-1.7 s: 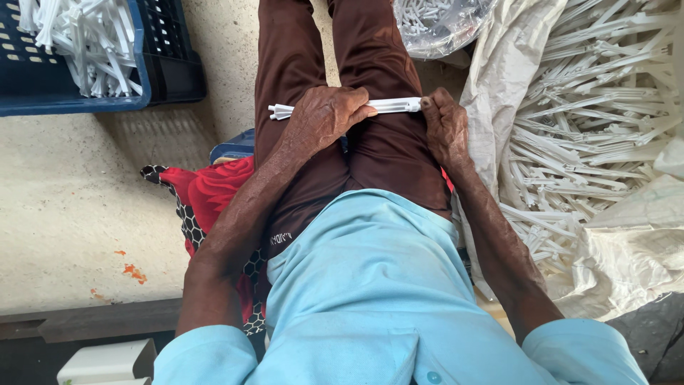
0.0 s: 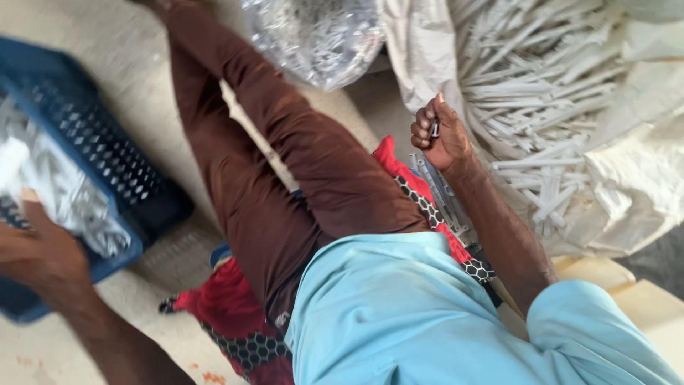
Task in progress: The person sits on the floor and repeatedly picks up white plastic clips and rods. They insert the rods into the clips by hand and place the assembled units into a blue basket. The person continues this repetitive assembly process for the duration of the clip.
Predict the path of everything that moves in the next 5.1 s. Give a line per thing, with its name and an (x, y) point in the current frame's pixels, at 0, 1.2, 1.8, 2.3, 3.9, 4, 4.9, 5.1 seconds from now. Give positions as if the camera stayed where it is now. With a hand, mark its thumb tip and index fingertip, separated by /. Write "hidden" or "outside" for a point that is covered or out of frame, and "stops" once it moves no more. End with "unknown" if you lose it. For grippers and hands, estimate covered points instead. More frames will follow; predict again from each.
bunch of white plastic clips: hidden hidden hidden (497, 16) (213, 123) (231, 127) (281, 157) (255, 149)
right hand: (442, 98)/(433, 117) (451, 18)/(452, 17) (442, 5)/(455, 16) (482, 30)/(495, 32) unknown

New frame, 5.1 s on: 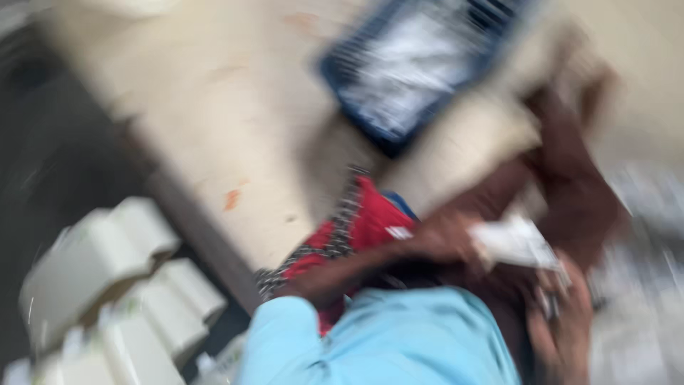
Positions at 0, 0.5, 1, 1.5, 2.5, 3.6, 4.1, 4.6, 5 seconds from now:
bunch of white plastic clips: (497, 241) (511, 242) (501, 238) (502, 228) stops
small white plastic rod: hidden (593, 295) (590, 309) (560, 288) (554, 283) (550, 279) stops
left hand: (486, 241)/(480, 232) (515, 254)/(500, 240) (514, 254)/(492, 230) (504, 244)/(491, 224) stops
right hand: (566, 270)/(560, 256) (597, 300)/(597, 296) (609, 314)/(603, 310) (567, 294)/(575, 293) (574, 282)/(555, 289) (563, 278)/(550, 289) stops

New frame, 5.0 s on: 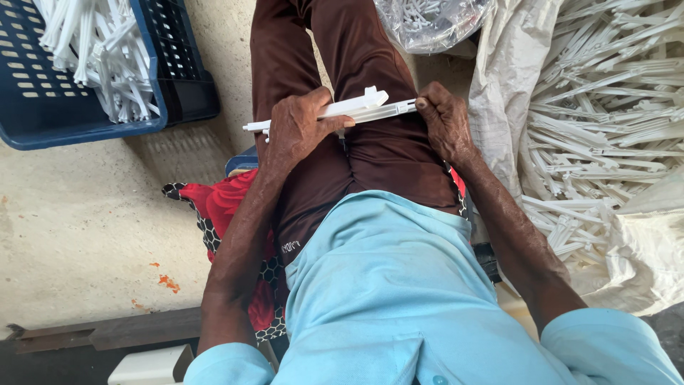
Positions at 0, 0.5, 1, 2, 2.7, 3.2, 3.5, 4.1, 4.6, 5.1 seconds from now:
bunch of white plastic clips: (336, 113) (334, 114) (334, 115) (333, 116) (332, 116) (333, 118) (334, 118) (294, 90) (118, 16) (337, 107)
small white plastic rod: hidden hidden hidden hidden hidden hidden hidden (457, 119) (461, 119) (454, 96)
left hand: (354, 125)/(323, 116) (353, 126)/(323, 117) (353, 126)/(322, 119) (353, 127)/(323, 119) (352, 127)/(323, 118) (354, 126)/(321, 119) (354, 127)/(321, 120) (292, 100)/(260, 97) (130, 35)/(112, 32) (359, 110)/(347, 99)
right hand: (417, 98)/(424, 109) (419, 101)/(424, 109) (414, 99)/(426, 107) (414, 91)/(425, 108) (414, 105)/(426, 107) (415, 101)/(427, 107) (411, 92)/(427, 110) (461, 103)/(466, 99) (465, 104)/(466, 96) (471, 82)/(460, 83)

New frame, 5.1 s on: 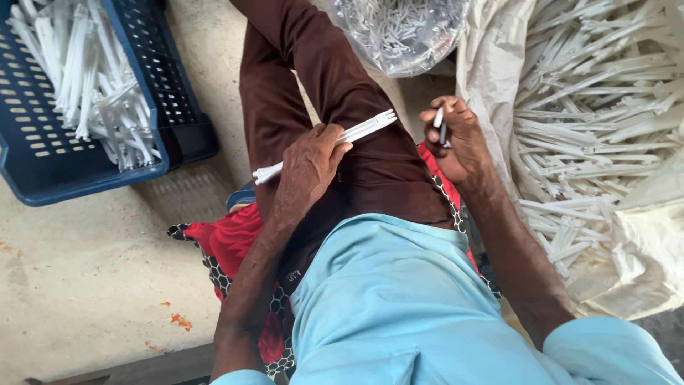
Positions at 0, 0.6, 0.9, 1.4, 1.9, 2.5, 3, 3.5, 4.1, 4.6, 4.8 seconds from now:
small white plastic rod: (438, 117) (405, 112) (395, 121) (397, 123) (398, 127) stops
left hand: (350, 143)/(338, 135) (349, 144)/(331, 145) (349, 146)/(334, 145) (351, 148)/(333, 148) (353, 149)/(337, 145) (356, 150)/(341, 142) (357, 150)/(341, 144) (357, 150)/(338, 148) (353, 151)/(335, 149) (352, 152)/(331, 151) (352, 152)/(330, 154)
right hand: (452, 103)/(442, 104) (413, 114)/(417, 108) (402, 122)/(404, 114) (401, 124)/(402, 116) (403, 128)/(404, 123) (402, 126)/(405, 124) (407, 123)/(408, 128) (396, 121)/(404, 130) (404, 121)/(409, 133) (401, 119)/(408, 133) (402, 126)/(411, 131)

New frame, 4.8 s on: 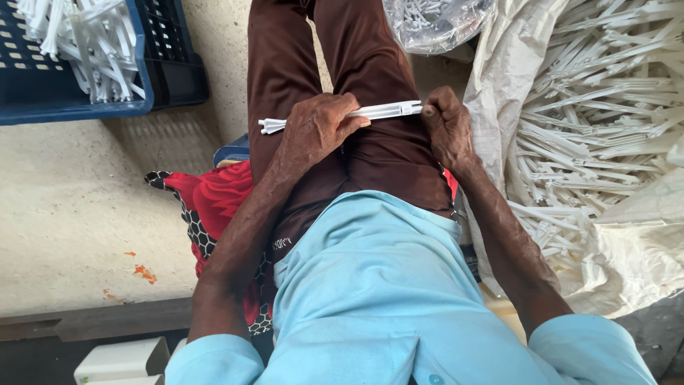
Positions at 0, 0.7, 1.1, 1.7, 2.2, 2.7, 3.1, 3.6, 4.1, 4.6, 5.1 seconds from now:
bunch of white plastic clips: (344, 115) (342, 116) (341, 117) (341, 114) (342, 116) (340, 116) (340, 116) (340, 117) (338, 114) (317, 84) outside
small white plastic rod: hidden hidden hidden hidden hidden hidden hidden hidden hidden (461, 125) (535, 134)
left hand: (370, 122)/(345, 118) (370, 123)/(345, 121) (369, 123)/(344, 119) (367, 121)/(344, 117) (368, 122)/(345, 118) (367, 122)/(346, 118) (368, 123)/(345, 119) (369, 123)/(347, 118) (367, 121)/(346, 118) (328, 87)/(311, 83) outside
right hand: (427, 105)/(431, 114) (421, 96)/(425, 114) (419, 96)/(427, 114) (426, 94)/(429, 107) (422, 101)/(430, 108) (417, 98)/(429, 108) (421, 100)/(429, 107) (419, 101)/(428, 108) (416, 88)/(429, 114) (481, 101)/(473, 108) (552, 124)/(538, 127)

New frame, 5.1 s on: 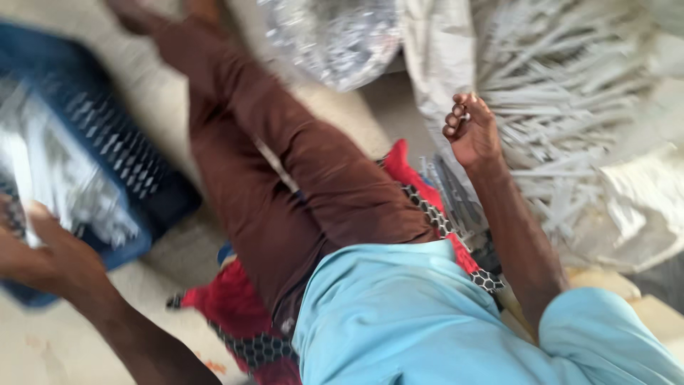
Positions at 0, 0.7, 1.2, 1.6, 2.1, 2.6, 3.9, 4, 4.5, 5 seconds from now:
bunch of white plastic clips: hidden hidden hidden hidden hidden (468, 60) (211, 202) (222, 210) (237, 210) (228, 213)
small white plastic rod: (465, 115) hidden hidden hidden hidden hidden (316, 168) (317, 170) (324, 148) outside
left hand: (53, 195)/(25, 185) (263, 149)/(221, 118) (256, 144)/(217, 118) (255, 145)/(218, 119) (262, 142)/(225, 115) (310, 136)/(282, 101) (210, 213)/(211, 194) (223, 209)/(224, 192) (240, 204)/(240, 190) (231, 206)/(231, 193)
right hand: (474, 100)/(465, 108) (483, 120)/(491, 115) (474, 126)/(484, 118) (489, 104)/(494, 90) (481, 118)/(490, 117) (479, 82)/(475, 70) (319, 159)/(302, 139) (319, 163)/(304, 141) (327, 135)/(331, 139) outside

